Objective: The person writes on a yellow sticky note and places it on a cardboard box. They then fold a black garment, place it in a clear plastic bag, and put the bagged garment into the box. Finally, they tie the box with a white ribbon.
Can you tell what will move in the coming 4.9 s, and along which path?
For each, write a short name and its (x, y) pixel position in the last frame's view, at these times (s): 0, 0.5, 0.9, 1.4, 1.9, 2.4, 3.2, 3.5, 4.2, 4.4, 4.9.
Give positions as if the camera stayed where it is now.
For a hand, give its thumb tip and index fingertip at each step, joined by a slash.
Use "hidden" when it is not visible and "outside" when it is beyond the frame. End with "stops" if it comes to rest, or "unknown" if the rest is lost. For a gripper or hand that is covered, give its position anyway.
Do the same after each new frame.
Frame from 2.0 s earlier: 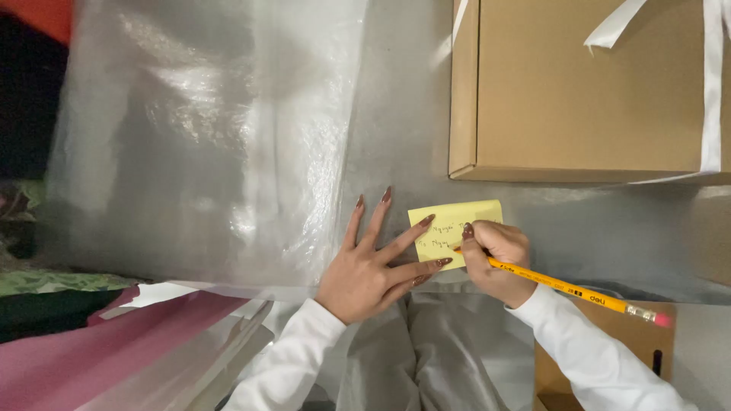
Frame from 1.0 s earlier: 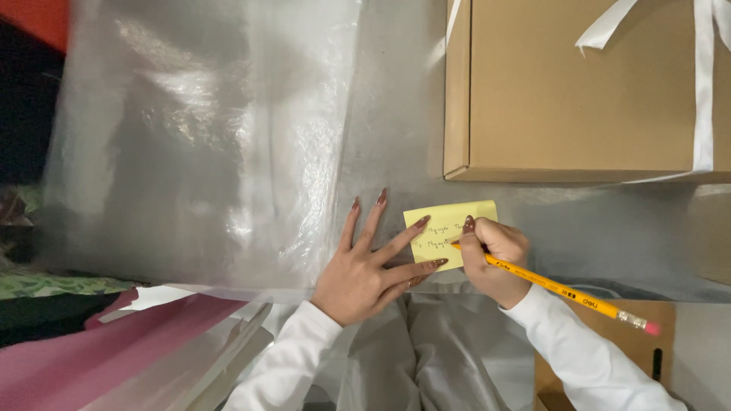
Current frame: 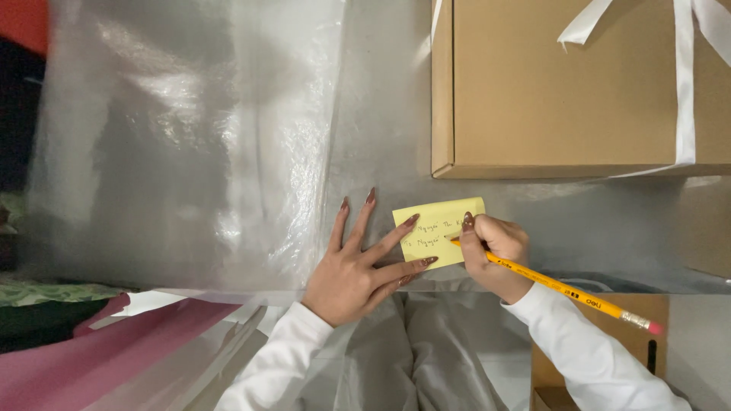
yellow pencil: (555, 284) (566, 282) (568, 281) (578, 279) (580, 280) (582, 283) (587, 280) (585, 282) (592, 283) (592, 281) (612, 264)
right hand: (471, 219)/(484, 254) (480, 219)/(489, 254) (478, 219)/(487, 252) (481, 219)/(494, 251) (485, 217)/(496, 252) (491, 218)/(496, 252) (499, 214)/(500, 249) (497, 216)/(497, 248) (499, 220)/(491, 255) (498, 218)/(491, 254) (510, 206)/(502, 239)

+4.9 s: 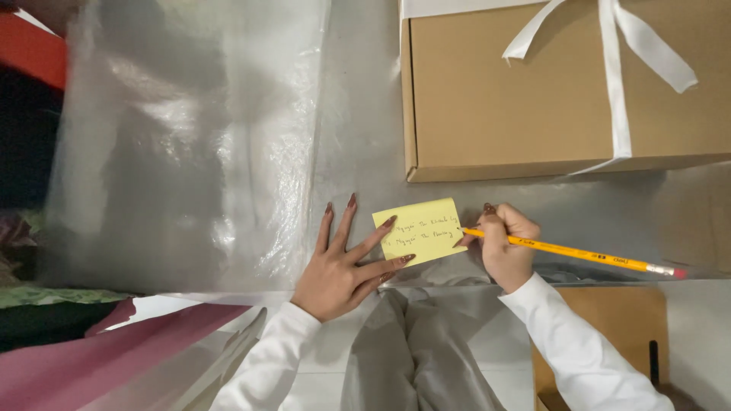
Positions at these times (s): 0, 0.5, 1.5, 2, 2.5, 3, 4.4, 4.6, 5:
yellow sticky note with handwriting: (419, 233) (445, 251) (371, 38) outside outside outside (484, 28) (484, 38) (483, 38)
yellow pencil: (573, 252) (581, 243) outside outside outside outside stops
left hand: (395, 274)/(413, 260) (402, 312)/(435, 291) (304, 16)/(317, 31) outside outside outside (444, 11)/(437, 1) (441, 21)/(435, 13) (442, 20)/(435, 15)
right hand: (485, 205)/(480, 236) (515, 188)/(473, 199) outside outside outside outside (518, 1)/outside (519, 13)/(515, 7) (522, 14)/(515, 9)

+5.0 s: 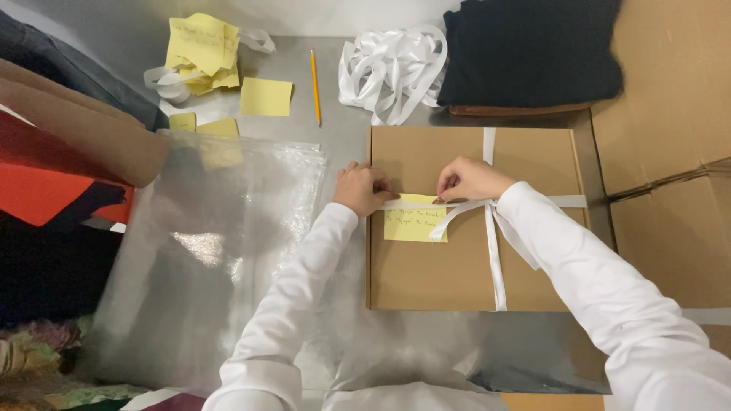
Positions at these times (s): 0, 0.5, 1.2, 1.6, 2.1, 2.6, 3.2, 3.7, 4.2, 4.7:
yellow sticky note with handwriting: (416, 218) (416, 221) (417, 218) (417, 218) (410, 214) (418, 201) outside outside outside outside
cardboard box with white ribbon bow: (481, 215) (481, 215) (481, 215) (483, 217) (483, 225) (509, 236) outside outside outside outside
left hand: (392, 197)/(387, 193) (390, 197)/(387, 194) (394, 182)/(368, 176) (367, 220)/(361, 232) (381, 258)/(369, 244) (343, 251)/(346, 227) outside/(568, 320) outside outside outside
right hand: (442, 203)/(439, 197) (438, 203)/(434, 198) (489, 160)/(486, 152) (591, 218)/(590, 228) (588, 250)/(579, 246) (646, 303)/(618, 288) outside outside outside outside

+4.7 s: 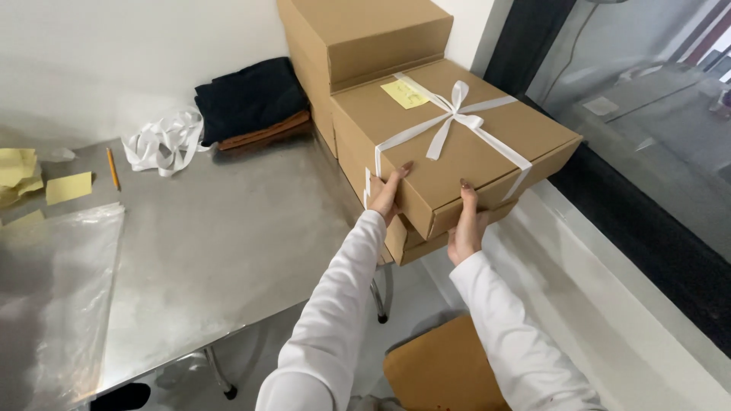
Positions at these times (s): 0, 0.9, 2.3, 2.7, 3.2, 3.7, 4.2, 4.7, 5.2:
cardboard box with white ribbon bow: (448, 139) (445, 134) (394, 150) stops
clear plastic zip bag: (55, 308) (55, 308) (55, 308) (55, 308) (41, 330) (81, 284) (180, 259) (180, 239) (177, 241)
left hand: (417, 157)/(384, 166) (398, 158)/(379, 165) (137, 251)/(122, 250) (86, 284)/(55, 277) (102, 288)/(54, 277) (155, 274)/(131, 238) (228, 279)/(233, 261) (218, 299)/(244, 316) (211, 310)/(228, 321)
right hand: (461, 166)/(479, 182) (467, 159)/(467, 180) (229, 212)/(233, 225) (122, 250)/(141, 236) (117, 238)/(126, 233) (152, 235)/(160, 221) (274, 254)/(276, 255) (235, 304)/(249, 308) (218, 290)/(226, 294)

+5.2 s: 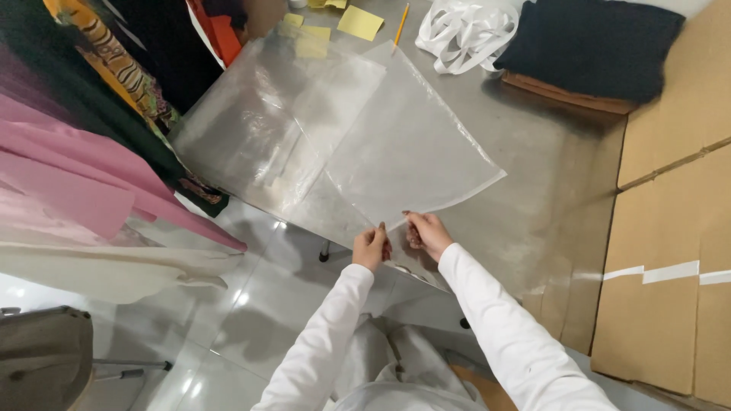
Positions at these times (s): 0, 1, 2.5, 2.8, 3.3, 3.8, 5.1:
clear plastic zip bag: (405, 143) (386, 142) (390, 153) (394, 138) (398, 152) (400, 144) (394, 148)
folded black garment: (588, 48) (588, 48) (588, 48) (588, 48) (590, 56) (592, 48) (536, 156)
left hand: (384, 224)/(388, 245) (427, 239)/(415, 267) (462, 144)/(453, 153) (444, 125)/(444, 94) (470, 149)/(469, 128) (511, 126)/(511, 123) (497, 138)/(480, 134)
right hand: (403, 215)/(406, 224) (434, 176)/(434, 180) (469, 162)/(464, 162) (502, 153)/(506, 153) (581, 75)/(574, 101) (612, 40)/(594, 78) (561, 169)/(549, 167)

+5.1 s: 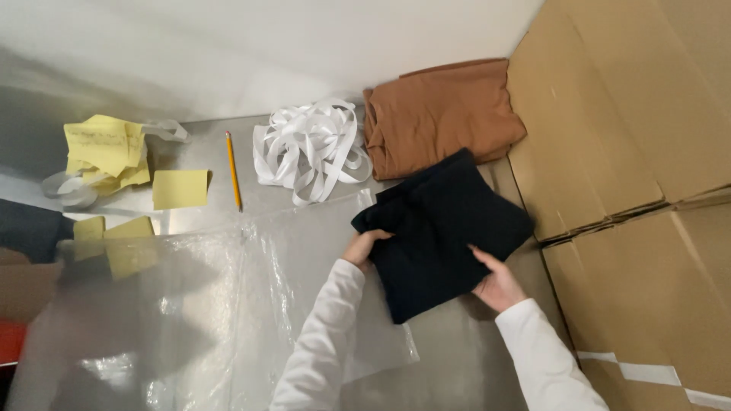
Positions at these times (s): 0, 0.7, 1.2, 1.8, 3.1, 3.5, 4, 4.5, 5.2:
clear plastic zip bag: (297, 303) (297, 303) (297, 299) (285, 300) (276, 300) (274, 309) (274, 312) (267, 312) (266, 311)
folded black garment: (443, 234) (410, 274) (457, 253) (468, 275) (418, 280) (422, 295) (419, 298) (413, 302) (394, 325)
left hand: (396, 232)/(377, 221) (374, 257)/(373, 250) (385, 259)/(371, 259) (394, 304)/(374, 302) (368, 326)/(359, 304) (358, 346)/(344, 307) (356, 316)/(350, 299) (354, 243)/(344, 242) (358, 246)/(351, 242)
right hand: (475, 247)/(462, 243) (418, 283)/(412, 246) (481, 232)/(487, 226) (477, 269)/(482, 261) (429, 277)/(429, 266) (428, 305)/(428, 292) (457, 247)/(479, 234) (408, 229)/(413, 213) (343, 263)/(346, 255)

